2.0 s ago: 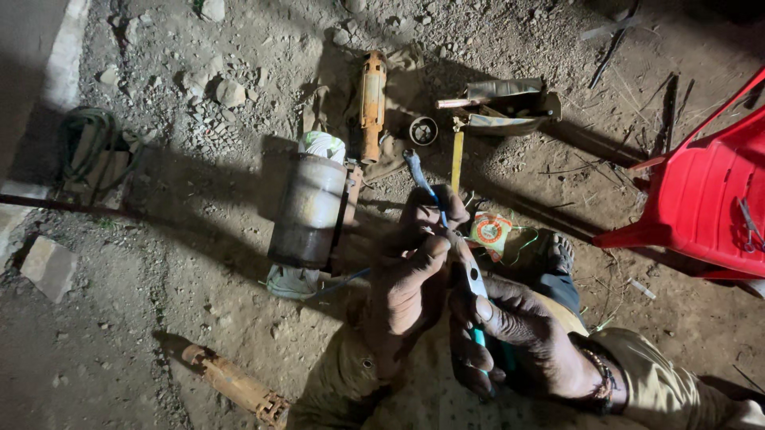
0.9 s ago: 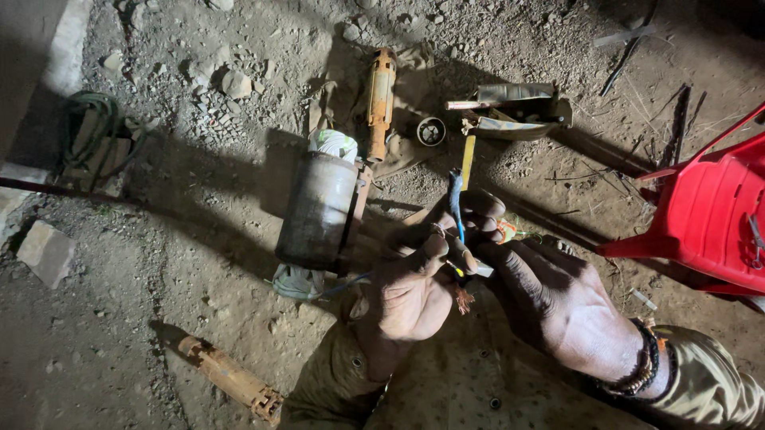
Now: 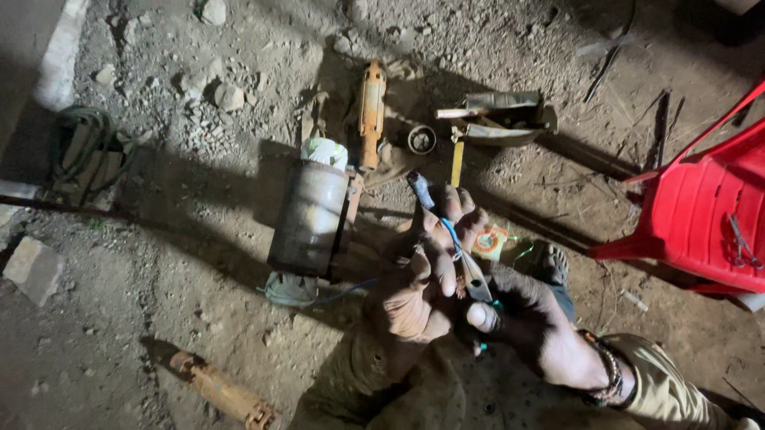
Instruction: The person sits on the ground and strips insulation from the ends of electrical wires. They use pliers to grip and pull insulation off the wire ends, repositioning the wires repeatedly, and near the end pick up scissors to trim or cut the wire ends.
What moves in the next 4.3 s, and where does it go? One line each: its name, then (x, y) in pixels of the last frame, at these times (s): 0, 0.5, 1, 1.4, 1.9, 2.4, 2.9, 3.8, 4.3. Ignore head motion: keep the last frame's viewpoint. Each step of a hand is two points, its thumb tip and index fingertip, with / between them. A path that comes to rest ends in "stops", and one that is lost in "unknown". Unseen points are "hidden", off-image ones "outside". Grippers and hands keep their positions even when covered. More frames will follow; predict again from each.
teal-handled needle-nose pliers: (479, 294) (530, 219) (496, 259) (497, 258) (503, 234) (498, 252) (514, 248) (557, 211) (508, 320)
blue cable with coloured wire ends: (455, 245) (431, 238) (439, 226) (439, 232) (454, 235) (438, 242) (478, 224) (496, 257) (461, 258)
left hand: (429, 266)/(444, 231) (373, 237)/(400, 207) (419, 237)/(433, 214) (429, 225)/(440, 206) (452, 233)/(465, 222) (417, 239)/(436, 219) (483, 240)/(494, 196) (493, 272)/(493, 258) (474, 273)/(480, 253)
right hand: (473, 316)/(457, 303) (536, 229)/(510, 218) (493, 285)/(466, 271) (490, 281)/(468, 274) (506, 265)/(504, 215) (507, 272)/(498, 224) (485, 272)/(499, 234) (533, 223)/(523, 224) (513, 344)/(486, 334)

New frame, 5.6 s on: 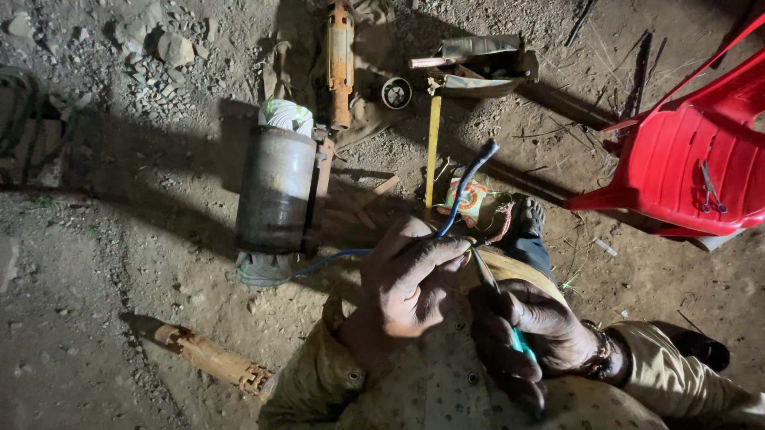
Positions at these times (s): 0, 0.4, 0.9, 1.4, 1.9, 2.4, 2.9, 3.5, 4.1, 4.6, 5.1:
teal-handled needle-nose pliers: (497, 296) (496, 294) (497, 299) (728, 281) (514, 311) (513, 310) (519, 312) (519, 305) (515, 302) (519, 313) (511, 316)
blue cable with coloured wire ends: (442, 234) (445, 234) (447, 246) (399, 255) (425, 237) (462, 255) (478, 261) (440, 241) (461, 255) (461, 273) (467, 277)
left hand: (440, 274)/(460, 241) (449, 279)/(459, 242) (435, 292)/(454, 259) (452, 284)/(455, 262) (438, 292)/(431, 264) (456, 283)/(457, 286) (467, 287)/(473, 284) (447, 269)/(449, 259) (463, 286)/(473, 264) (461, 302)/(481, 277) (457, 306)/(485, 277)
right hand: (511, 301)/(504, 332) (514, 287)/(507, 322) (517, 287)/(509, 321) (714, 209)/(664, 220) (537, 345)/(503, 352) (536, 333)/(520, 362) (546, 336)/(537, 363) (529, 334)/(503, 347) (516, 334)/(509, 347) (521, 336)/(523, 354) (509, 335)/(509, 360)

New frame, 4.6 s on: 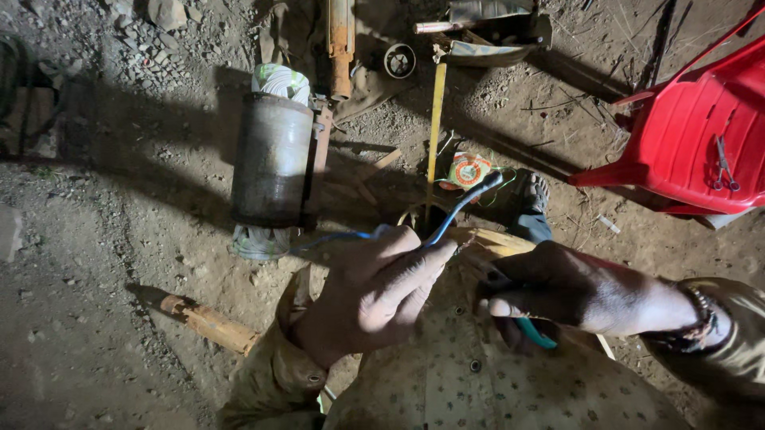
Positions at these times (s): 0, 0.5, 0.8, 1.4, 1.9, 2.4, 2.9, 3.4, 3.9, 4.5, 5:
teal-handled needle-nose pliers: (495, 284) (487, 287) (501, 261) (590, 174) (531, 173) (584, 82) (519, 100) (513, 18) (547, 44) (483, 125) (440, 177)
blue cable with coloured wire ends: (433, 241) (439, 245) (446, 241) (391, 199) (369, 193) (390, 182) (381, 179) (397, 136) (413, 152) (372, 145) (359, 146)
left hand: (429, 271)/(449, 245) (426, 276)/(453, 244) (442, 278)/(456, 246) (410, 225)/(409, 209) (405, 227)/(393, 215) (424, 231)/(403, 222) (432, 316)/(388, 234) (440, 190)/(400, 147) (409, 165)/(398, 154) (351, 170)/(365, 149) (350, 169)/(363, 147)
right hand: (495, 309)/(498, 327) (483, 307)/(482, 333) (505, 274)/(497, 304) (633, 156)/(604, 143) (525, 193)/(499, 192) (556, 82)/(525, 97) (502, 121)/(485, 101) (453, 69)/(448, 87) (493, 84)/(485, 108) (498, 167)/(463, 112) (455, 209)/(427, 172)

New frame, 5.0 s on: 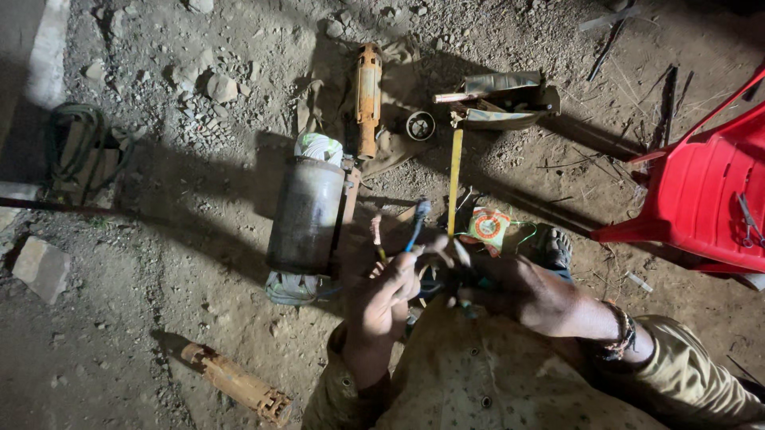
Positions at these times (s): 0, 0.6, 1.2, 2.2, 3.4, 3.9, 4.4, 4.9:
teal-handled needle-nose pliers: (464, 270) (526, 252) (514, 220) (515, 229) (494, 269) (482, 301) (537, 258) (598, 246)
blue cable with coloured wire ends: (408, 250) (436, 280) (447, 275) (444, 274) (431, 270) (428, 271) (473, 277) (494, 285)
left hand: (402, 265)/(410, 250) (433, 286)/(427, 284) (444, 288)/(433, 272) (441, 284)/(436, 269) (430, 281)/(429, 257) (425, 277)/(426, 261) (468, 283)/(466, 273) (429, 243)/(485, 210)
right hand: (475, 295)/(454, 265) (489, 281)/(485, 257) (491, 246)/(480, 233) (493, 238)/(479, 239) (494, 295)/(472, 261) (488, 321)/(465, 298) (521, 275)/(509, 264) (571, 264)/(567, 279)

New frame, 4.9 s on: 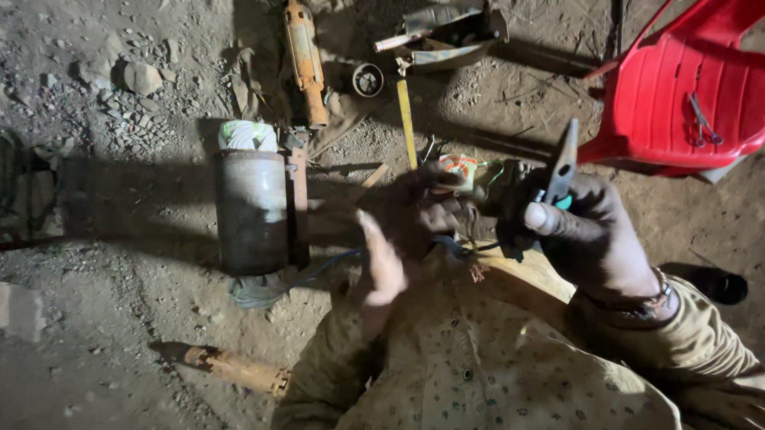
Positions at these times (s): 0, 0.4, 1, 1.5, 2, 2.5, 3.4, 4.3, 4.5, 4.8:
teal-handled needle-nose pliers: (558, 185) (557, 78) (491, 196) (501, 213) (517, 161) (536, 191) (579, 168) (561, 180) (630, 159) (664, 124)
blue cable with coloured wire ends: (454, 247) (438, 208) (411, 187) (452, 197) (450, 202) (443, 200) (457, 245) (440, 186) (473, 171) (496, 167)
left hand: (378, 214)/(435, 164) (447, 223)/(454, 212) (418, 197)/(417, 180) (453, 208)/(445, 182) (456, 222)/(441, 204) (450, 213)/(438, 194) (478, 242)/(458, 228) (444, 185)/(448, 186) (475, 167)/(476, 160) (501, 164)/(497, 159)
right hand: (531, 211)/(530, 226) (525, 100)/(518, 116) (470, 211)/(469, 197) (471, 202)/(479, 180) (505, 176)/(493, 172) (506, 201)/(503, 195) (538, 190)/(535, 187) (542, 187)/(533, 190) (603, 156)/(609, 163) (640, 131)/(657, 135)

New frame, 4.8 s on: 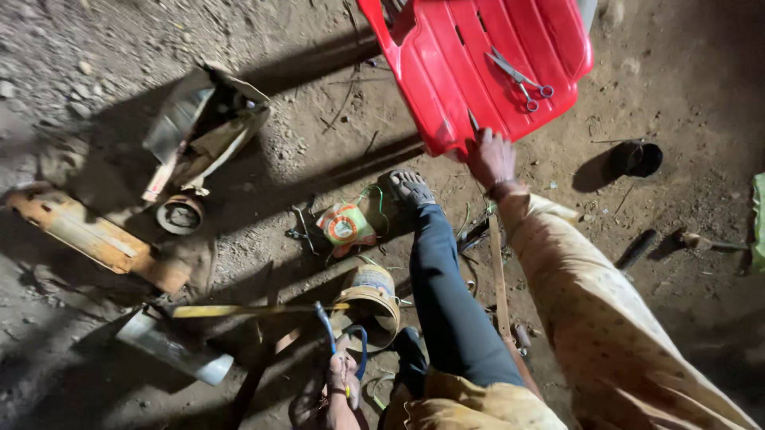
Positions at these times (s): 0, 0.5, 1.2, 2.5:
teal-handled needle-nose pliers: (477, 129) (453, 81) stops
blue cable with coloured wire ends: (337, 356) (330, 315) outside outside
metal scissors: (519, 79) (443, 195) (294, 425) outside
left hand: (339, 351)/(335, 332) (332, 320)/(331, 303) outside outside
right hand: (462, 132)/(481, 124) (473, 93)/(481, 97) (319, 421)/(313, 406) outside

